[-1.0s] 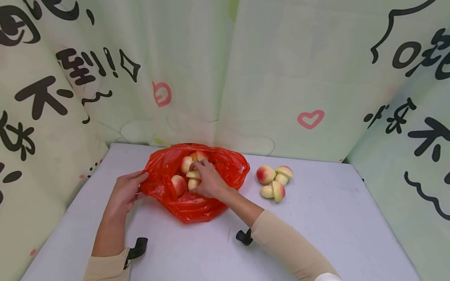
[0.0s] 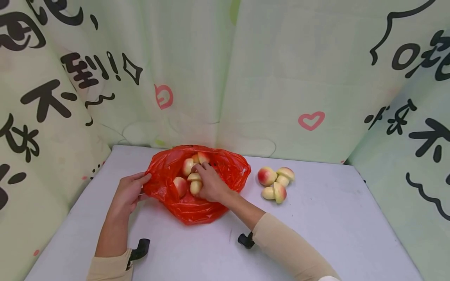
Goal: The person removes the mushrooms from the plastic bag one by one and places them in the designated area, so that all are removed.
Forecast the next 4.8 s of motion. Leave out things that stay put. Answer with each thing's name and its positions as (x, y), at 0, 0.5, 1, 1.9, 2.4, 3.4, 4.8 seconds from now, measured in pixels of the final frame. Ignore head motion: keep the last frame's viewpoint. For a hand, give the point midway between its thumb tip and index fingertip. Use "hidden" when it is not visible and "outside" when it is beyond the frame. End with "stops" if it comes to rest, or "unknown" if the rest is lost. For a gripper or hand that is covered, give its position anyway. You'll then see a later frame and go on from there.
cream mushroom with pink cap: (195, 183) (196, 183) (201, 176) (217, 171) (227, 169) (256, 167) (298, 176)
right hand: (199, 182) (199, 184) (205, 177) (221, 171) (230, 169) (260, 166) (301, 176)

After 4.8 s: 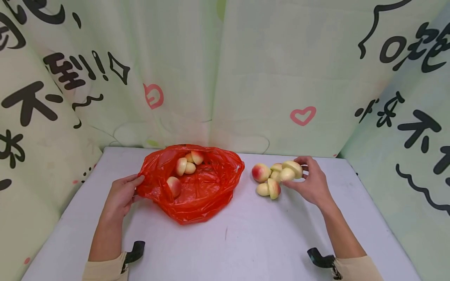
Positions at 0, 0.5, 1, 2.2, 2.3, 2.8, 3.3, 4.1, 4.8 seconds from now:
cream mushroom with pink cap: (291, 171) (295, 179) (293, 184) (289, 186) stops
right hand: (294, 171) (299, 178) (295, 183) (291, 184) (291, 184) (291, 182) (286, 177) (260, 171) (227, 170)

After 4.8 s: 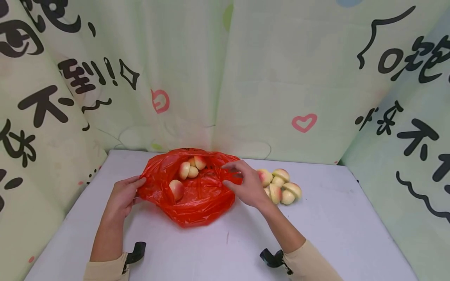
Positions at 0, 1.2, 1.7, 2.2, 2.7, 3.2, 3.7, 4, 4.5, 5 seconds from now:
cream mushroom with pink cap: (176, 190) (176, 190) (176, 190) (176, 190) (176, 187) (177, 186) (179, 187) (181, 186) (186, 186) (190, 185)
right hand: (229, 174) (193, 181) (186, 183) (182, 185) (182, 186) (182, 185) (184, 185) (187, 184) (192, 184) (197, 184)

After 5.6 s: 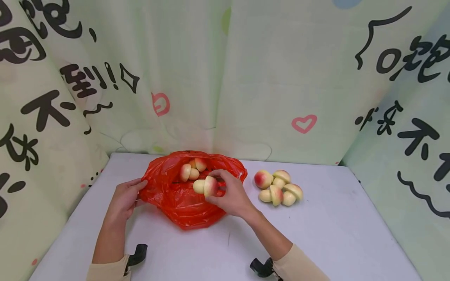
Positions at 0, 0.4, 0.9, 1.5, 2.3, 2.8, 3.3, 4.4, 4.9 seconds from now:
cream mushroom with pink cap: (207, 187) (215, 187) (226, 191) (239, 196) (252, 205) (255, 209) (257, 209) (261, 209) (261, 208)
right hand: (214, 185) (223, 186) (233, 189) (246, 194) (258, 204) (261, 207) (263, 209) (267, 208) (268, 206)

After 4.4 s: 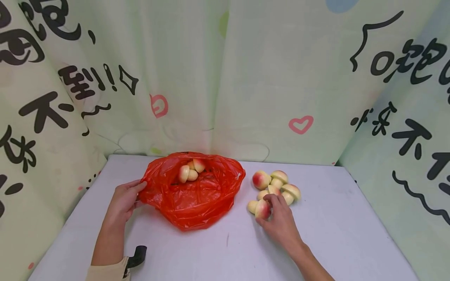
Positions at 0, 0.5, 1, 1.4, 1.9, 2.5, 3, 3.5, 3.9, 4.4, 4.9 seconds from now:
right hand: (266, 208) (266, 206) (266, 202) (260, 195) (245, 183) (229, 171) (217, 167) (208, 164) (201, 163) (193, 166) (190, 170)

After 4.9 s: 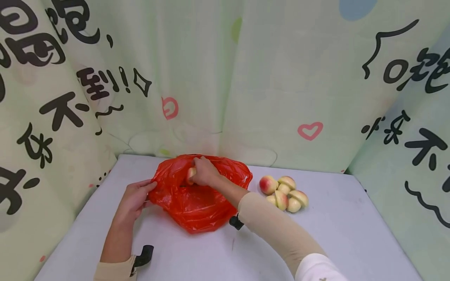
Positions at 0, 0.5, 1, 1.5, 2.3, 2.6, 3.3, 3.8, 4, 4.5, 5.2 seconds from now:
cream mushroom with pink cap: (191, 176) (191, 179) (192, 181) (193, 181) (202, 180) (208, 183) (217, 187) (227, 191) (231, 194) (241, 197) (262, 202)
right hand: (198, 173) (197, 177) (197, 178) (198, 179) (206, 179) (212, 180) (221, 185) (230, 190) (234, 191) (245, 196) (266, 201)

